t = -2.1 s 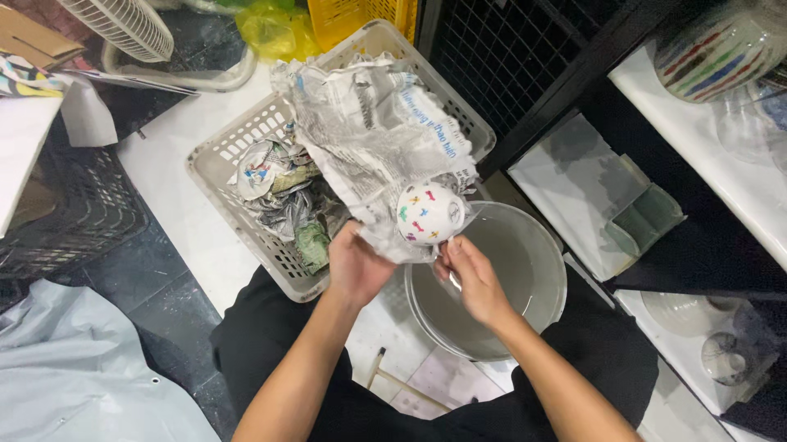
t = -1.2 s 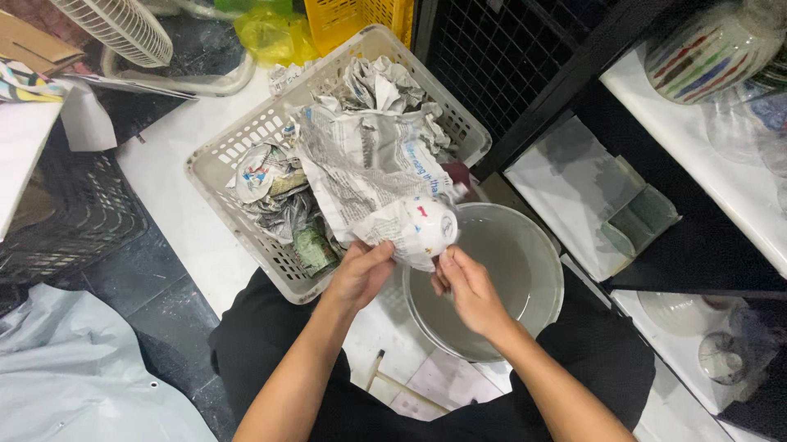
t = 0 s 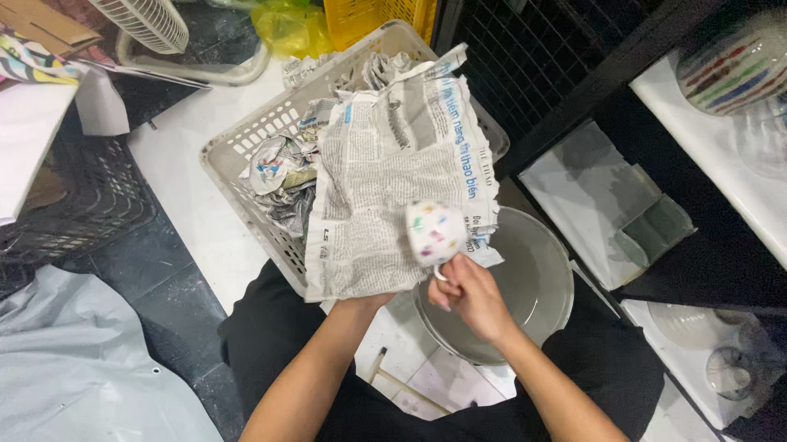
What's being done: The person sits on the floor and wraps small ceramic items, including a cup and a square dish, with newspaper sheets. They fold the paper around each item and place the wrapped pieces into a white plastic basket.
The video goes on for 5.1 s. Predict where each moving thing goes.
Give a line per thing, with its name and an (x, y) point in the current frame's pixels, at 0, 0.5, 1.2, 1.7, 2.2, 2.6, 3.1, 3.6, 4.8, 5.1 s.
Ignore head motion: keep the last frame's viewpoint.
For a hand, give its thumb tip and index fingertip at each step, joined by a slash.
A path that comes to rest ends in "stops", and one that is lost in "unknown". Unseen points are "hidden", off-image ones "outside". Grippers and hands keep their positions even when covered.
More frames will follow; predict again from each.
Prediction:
white cup with colorful pattern: (435, 232) (440, 234) (436, 229) (426, 245) (414, 243) (417, 247) (444, 270) (446, 268) hidden hidden
newspaper sheet with blue headline: (396, 184) (393, 195) (389, 215) (395, 233) (387, 214) (395, 226) (413, 241) (407, 240) (405, 238) (426, 247)
left hand: (369, 224)/(401, 211) (373, 222)/(404, 215) (383, 225)/(413, 229) (384, 226)/(411, 222) (362, 219)/(387, 211) (375, 229)/(394, 221) (413, 257)/(425, 246) (421, 258)/(425, 246) (427, 279)/(420, 263) (430, 291)/(438, 275)
right hand: (461, 252)/(456, 282) (471, 254)/(471, 286) (460, 252)/(450, 283) (447, 274)/(437, 305) (440, 283)/(416, 294) (467, 300)/(460, 275) (447, 307)/(456, 252) (419, 318)/(452, 262) (437, 296)/(464, 273) (454, 292)/(478, 294)

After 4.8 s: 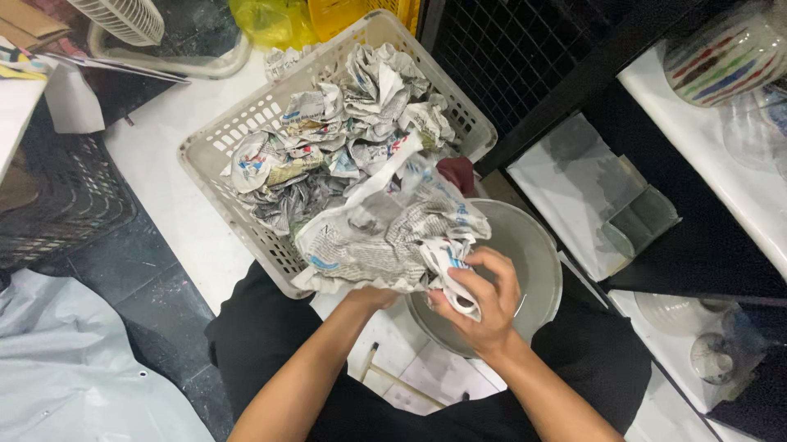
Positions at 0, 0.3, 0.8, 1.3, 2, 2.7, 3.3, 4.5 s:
newspaper sheet with blue headline: (393, 233) (415, 242) (421, 245) (422, 266) (431, 270) (428, 259) (442, 259) (455, 227)
left hand: (418, 273)/(410, 257) (421, 286)/(428, 269) (428, 299)/(440, 278) (422, 290)/(423, 258) (424, 289)/(433, 264) (426, 272)/(428, 248) (428, 299)/(434, 276) (421, 239)/(438, 237)
right hand: (426, 294)/(453, 270) (443, 289)/(467, 291) (428, 296)/(439, 302) (421, 298)/(441, 309) (441, 292)/(466, 303) (458, 299)/(461, 243) (454, 262)/(447, 244) (475, 216)/(468, 210)

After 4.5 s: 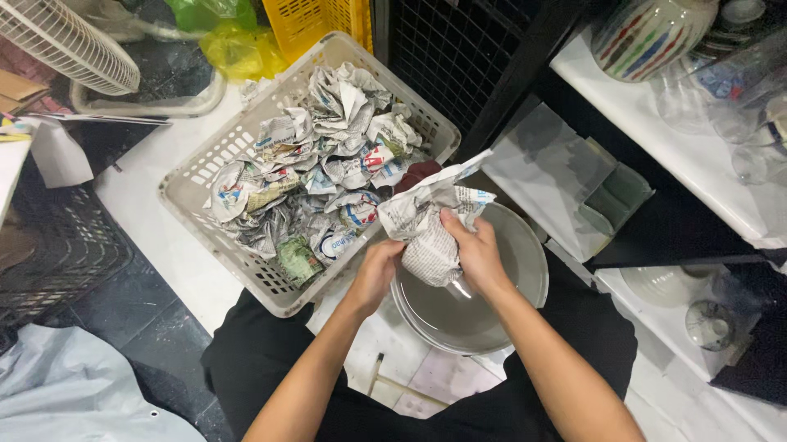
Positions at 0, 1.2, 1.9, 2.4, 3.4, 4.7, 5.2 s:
newspaper sheet with blue headline: (430, 227) (431, 247) (423, 253) (404, 260) (403, 270) (410, 282) (411, 273)
left hand: (399, 243)/(416, 240) (389, 241)/(431, 248) (416, 249)/(412, 257) (386, 231)/(400, 231) (383, 223)/(396, 241) (407, 252)/(396, 269) (399, 246)/(412, 245)
right hand: (447, 214)/(440, 210) (440, 241)/(436, 236) (435, 240)/(430, 234) (401, 277)/(395, 275) (397, 279)/(413, 229) (425, 253)/(417, 263) (423, 242)/(428, 257)

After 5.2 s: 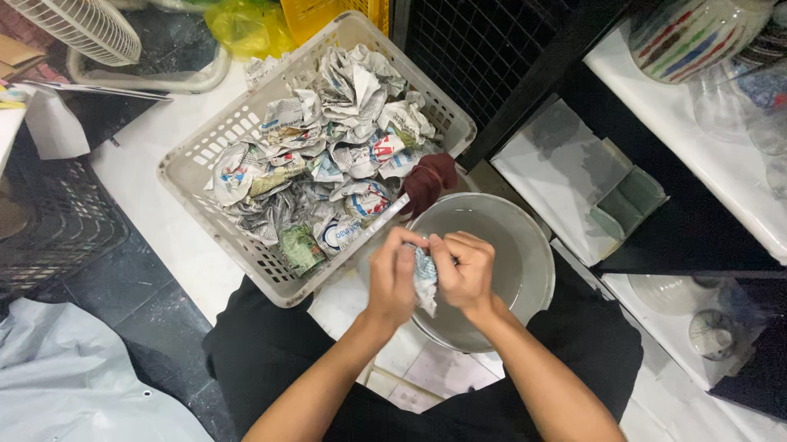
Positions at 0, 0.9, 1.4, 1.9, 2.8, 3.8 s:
newspaper sheet with blue headline: (423, 273) (415, 251) (354, 197) (334, 175) (346, 192) (340, 199)
left hand: (410, 242)/(423, 241) (421, 243)/(416, 227) (360, 185)/(366, 182) (355, 206)/(312, 169) (358, 214)/(318, 188) (319, 164)/(289, 147)
right hand: (435, 239)/(439, 255) (435, 233)/(439, 262) (365, 207)/(387, 221) (358, 163)/(360, 167) (356, 199)/(362, 196) (351, 107)/(361, 97)

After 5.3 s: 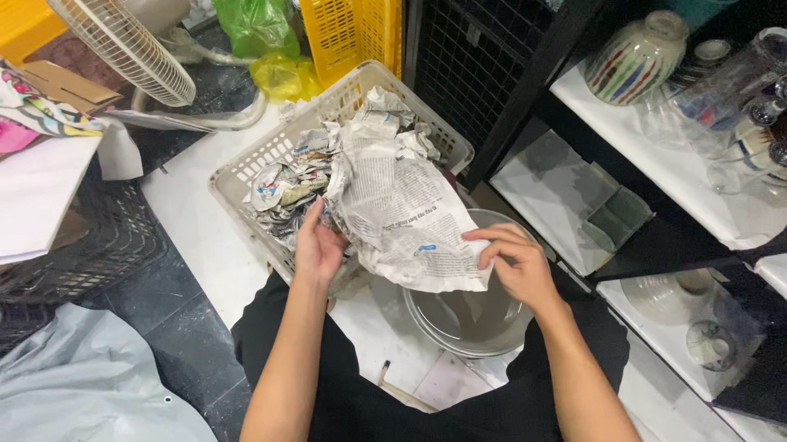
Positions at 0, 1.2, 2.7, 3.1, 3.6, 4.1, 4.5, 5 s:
newspaper sheet with photo and blue headline: (403, 209) (377, 166) (376, 194) (380, 184) (379, 154) (386, 174) (390, 188) (382, 187)
green rectangular divided dish: (617, 219) (617, 219) (617, 219) (613, 209) (584, 185) (481, 241) (408, 257) (396, 254)
left hand: (320, 201)/(330, 191) (260, 213)/(273, 199) (379, 258)/(376, 239) (390, 244)/(382, 226) (393, 239)/(381, 214) (390, 251)/(393, 235) (351, 238)/(378, 237) (372, 269)/(380, 243)
right hand: (492, 258)/(486, 267) (505, 240)/(496, 243) (558, 205)/(558, 210) (590, 208)/(571, 207) (566, 205)/(565, 213) (492, 271)/(490, 293) (435, 264)/(453, 287) (461, 228)/(457, 236)

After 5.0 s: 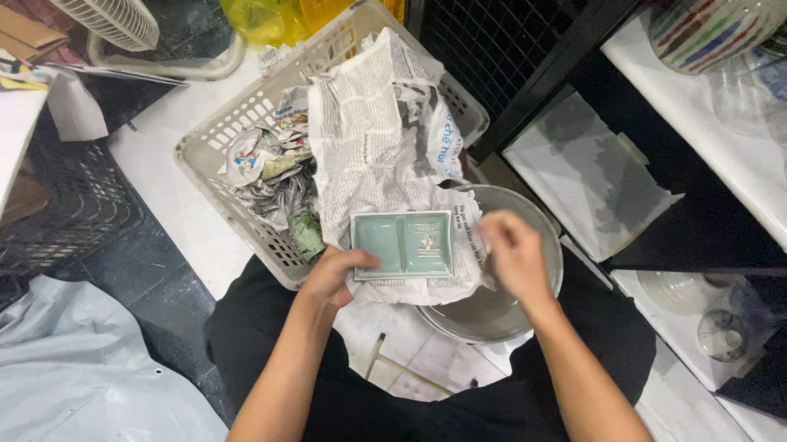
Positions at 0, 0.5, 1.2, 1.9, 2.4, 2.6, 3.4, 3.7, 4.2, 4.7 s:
newspaper sheet with photo and blue headline: (387, 166) (388, 163) (416, 163) (434, 155) (438, 152) (437, 166) (436, 174) (437, 173) (441, 174) (443, 188)
green rectangular divided dish: (402, 246) (406, 244) (425, 247) (438, 236) (430, 239) (431, 241) (422, 235) (413, 235) (436, 236) (428, 251)
left hand: (374, 262)/(384, 230) (386, 257)/(391, 237) (390, 247)/(397, 235) (387, 269)/(395, 234) (400, 239)/(390, 212) (401, 251)/(399, 210) (419, 262)/(397, 221) (403, 246)/(391, 221) (386, 241)/(410, 229) (402, 266)/(407, 231)
right hand: (480, 218)/(473, 225) (484, 225)/(470, 222) (451, 237)/(452, 223) (465, 232)/(469, 209) (452, 233)/(464, 200) (451, 238)/(474, 195) (448, 247)/(454, 213) (438, 295)/(461, 205) (461, 238)/(467, 214) (465, 252)/(468, 221)

